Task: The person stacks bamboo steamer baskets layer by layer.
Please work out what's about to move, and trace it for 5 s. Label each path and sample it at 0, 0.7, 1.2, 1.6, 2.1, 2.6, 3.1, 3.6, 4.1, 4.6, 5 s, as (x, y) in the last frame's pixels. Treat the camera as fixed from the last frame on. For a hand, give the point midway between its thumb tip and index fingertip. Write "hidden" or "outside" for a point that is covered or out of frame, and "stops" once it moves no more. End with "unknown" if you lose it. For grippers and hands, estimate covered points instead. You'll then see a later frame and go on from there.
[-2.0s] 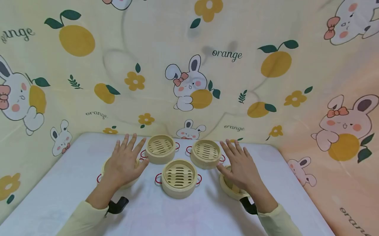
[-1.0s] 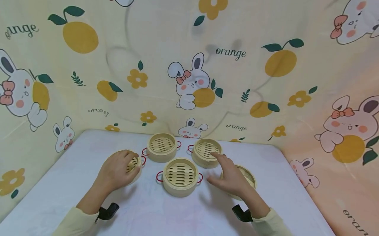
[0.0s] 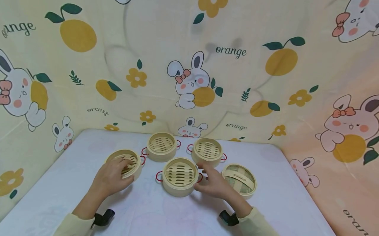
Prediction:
bamboo steamer basket with red handles: (124, 166) (124, 166) (124, 165) (124, 165) (125, 162) (130, 158) (142, 155) (156, 155) (171, 160) (178, 167) (180, 167)
left hand: (136, 170) (134, 172) (134, 172) (134, 172) (135, 169) (140, 166) (152, 164) (166, 166) (179, 172) (187, 177) (188, 178)

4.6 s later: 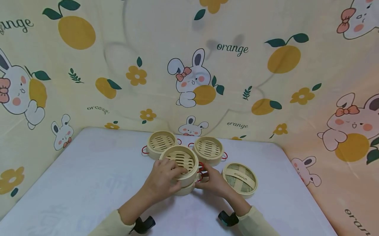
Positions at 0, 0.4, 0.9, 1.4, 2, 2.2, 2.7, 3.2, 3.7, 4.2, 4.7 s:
left hand: (187, 176) (189, 177) (189, 177) (189, 177) (187, 174) (182, 168) (166, 151) (163, 149) (164, 151) stops
right hand: (198, 172) (198, 172) (198, 172) (198, 173) (199, 168) (197, 165) stops

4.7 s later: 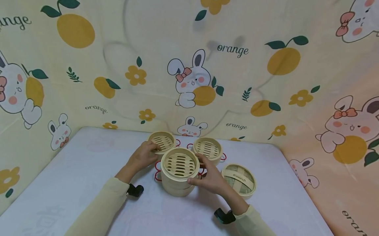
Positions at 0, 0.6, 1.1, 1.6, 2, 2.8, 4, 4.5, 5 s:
bamboo steamer basket with red handles: (161, 144) (160, 144) (155, 144) (149, 143) (146, 142) (154, 141) (175, 153) (178, 155) (180, 157)
left hand: (162, 154) (162, 153) (158, 152) (152, 152) (149, 151) (153, 153) (172, 165) (175, 167) (177, 168)

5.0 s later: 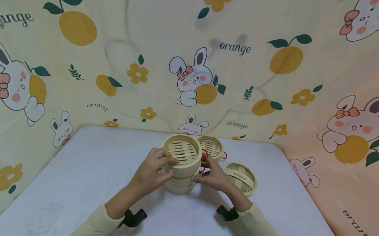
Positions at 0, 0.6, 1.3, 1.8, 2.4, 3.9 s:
left hand: (179, 167) (180, 167) (180, 168) (180, 169) (174, 156) (172, 153)
right hand: (198, 164) (198, 164) (198, 164) (198, 164) (201, 164) (216, 159)

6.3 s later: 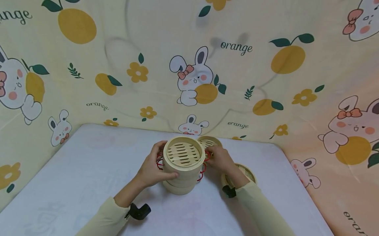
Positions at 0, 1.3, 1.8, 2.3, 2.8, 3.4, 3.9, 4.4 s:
bamboo steamer basket with red handles: (209, 148) (212, 148) (213, 147) (215, 142) (217, 138) (216, 133) (213, 131) (212, 131)
right hand: (208, 157) (210, 155) (214, 152) (218, 148) (222, 143) (222, 138) (219, 136) (219, 136)

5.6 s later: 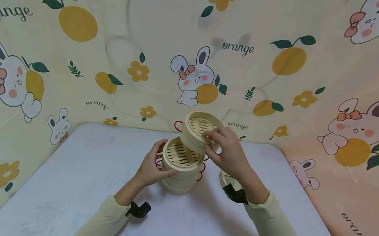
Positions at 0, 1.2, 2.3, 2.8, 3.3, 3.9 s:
bamboo steamer basket with red handles: (201, 132) (188, 143) (185, 146) stops
right hand: (208, 142) (196, 154) (192, 158) (191, 158) (191, 159) (207, 153)

